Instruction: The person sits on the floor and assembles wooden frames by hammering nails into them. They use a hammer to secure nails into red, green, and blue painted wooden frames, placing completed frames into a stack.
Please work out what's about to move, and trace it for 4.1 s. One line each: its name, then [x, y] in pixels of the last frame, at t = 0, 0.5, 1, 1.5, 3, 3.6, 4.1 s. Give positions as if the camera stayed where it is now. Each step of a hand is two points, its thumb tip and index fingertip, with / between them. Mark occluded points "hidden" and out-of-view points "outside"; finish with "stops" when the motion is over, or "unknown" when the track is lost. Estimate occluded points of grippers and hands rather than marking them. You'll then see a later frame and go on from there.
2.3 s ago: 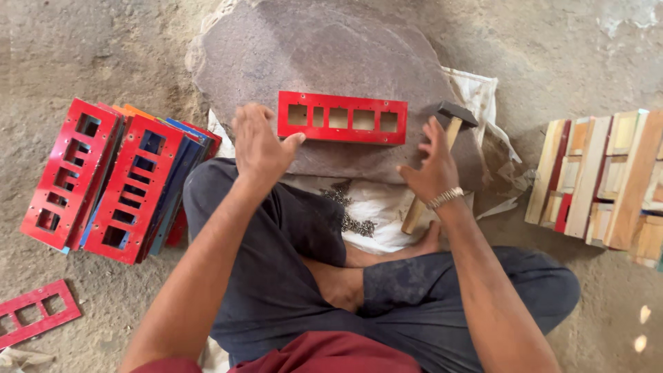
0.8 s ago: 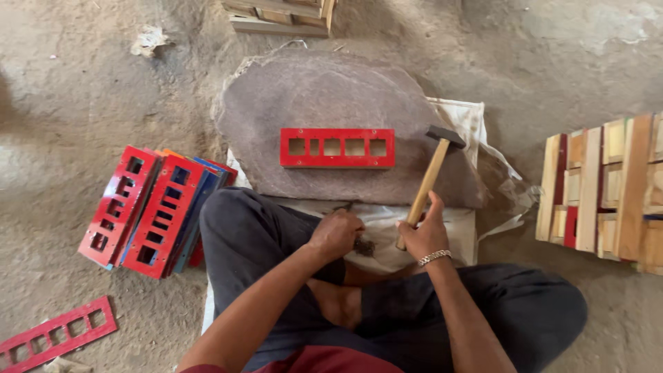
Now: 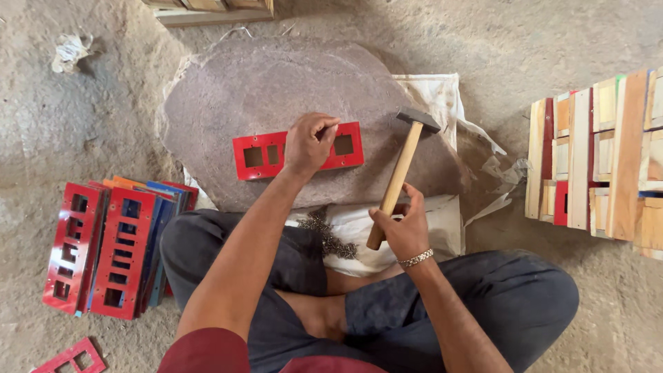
wooden-handled hammer: [403, 166] [413, 166] [396, 154] [373, 158] [380, 158] [591, 235] [396, 152]
left hand: [336, 125]/[337, 122] [340, 133]/[342, 128] [342, 126]/[345, 120] [344, 127]/[335, 98] [343, 128]/[329, 96] stops
right hand: [372, 210]/[402, 184] [406, 191]/[405, 192] [390, 204]/[414, 171] [379, 209]/[392, 173] [383, 208]/[395, 173] [462, 222]/[511, 203] [386, 196]/[416, 168]

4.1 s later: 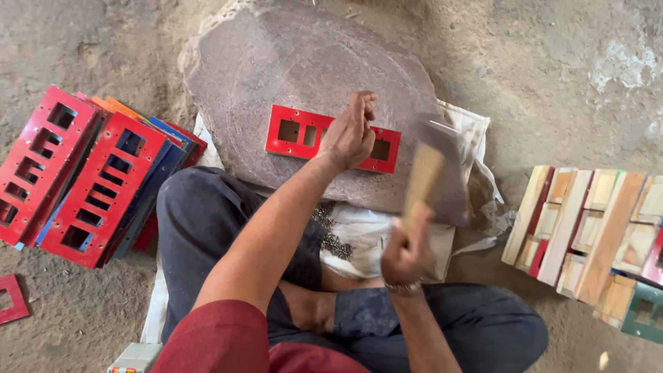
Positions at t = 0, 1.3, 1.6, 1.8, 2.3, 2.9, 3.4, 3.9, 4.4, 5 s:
wooden-handled hammer: [424, 174] [409, 165] [429, 183] [424, 203] [426, 193] [429, 192] [428, 196] stops
red-faced wooden frame: [333, 139] [333, 139] [333, 139] [333, 139] [349, 138] [359, 142] stops
left hand: [364, 127]/[370, 96] [368, 128]/[373, 96] [370, 123]/[373, 93] [355, 117]/[360, 79] [294, 144]/[310, 85] [327, 237]/[334, 212] [324, 227]/[326, 223] [314, 121]/[314, 119] [313, 108]/[313, 108] [318, 115]/[320, 111]
right hand: [401, 212]/[439, 194] [389, 212]/[419, 190] [401, 226]/[435, 206] [406, 223]/[430, 200] [412, 205]/[420, 189] [414, 209]/[422, 190] [414, 210]/[423, 192] [412, 211]/[422, 192] [411, 215]/[423, 194] [414, 217]/[426, 195]

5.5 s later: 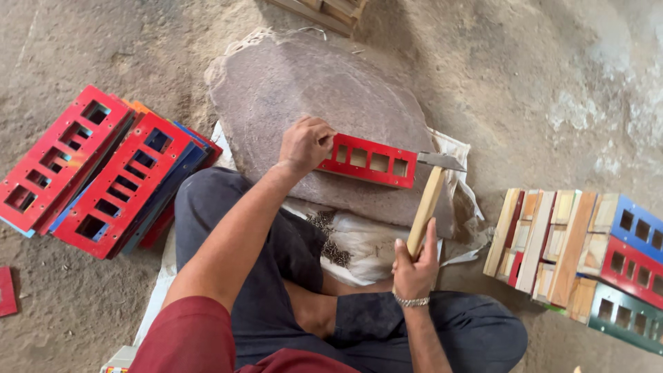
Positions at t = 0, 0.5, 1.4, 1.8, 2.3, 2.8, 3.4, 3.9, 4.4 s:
wooden-handled hammer: [429, 199] [371, 167] [363, 165] [364, 171] [516, 257] [383, 169] [443, 201] [421, 211] [417, 215]
red-faced wooden frame: [362, 159] [362, 159] [362, 159] [362, 159] [362, 159] [362, 159] [360, 158] [348, 140] [345, 139]
left hand: [329, 137]/[331, 135] [332, 136]/[331, 111] [333, 135]/[328, 110] [330, 136]/[327, 105] [319, 123]/[317, 101] [318, 124]/[316, 105] [331, 174]/[345, 119] [353, 217]/[335, 166] [338, 142]/[356, 129]
right hand: [397, 241]/[431, 219] [360, 219]/[381, 185] [355, 217]/[374, 180] [357, 217]/[378, 179] [408, 229]/[448, 216] [359, 208]/[385, 181] [418, 243]/[448, 220] [400, 237]/[426, 214] [397, 239]/[422, 216]

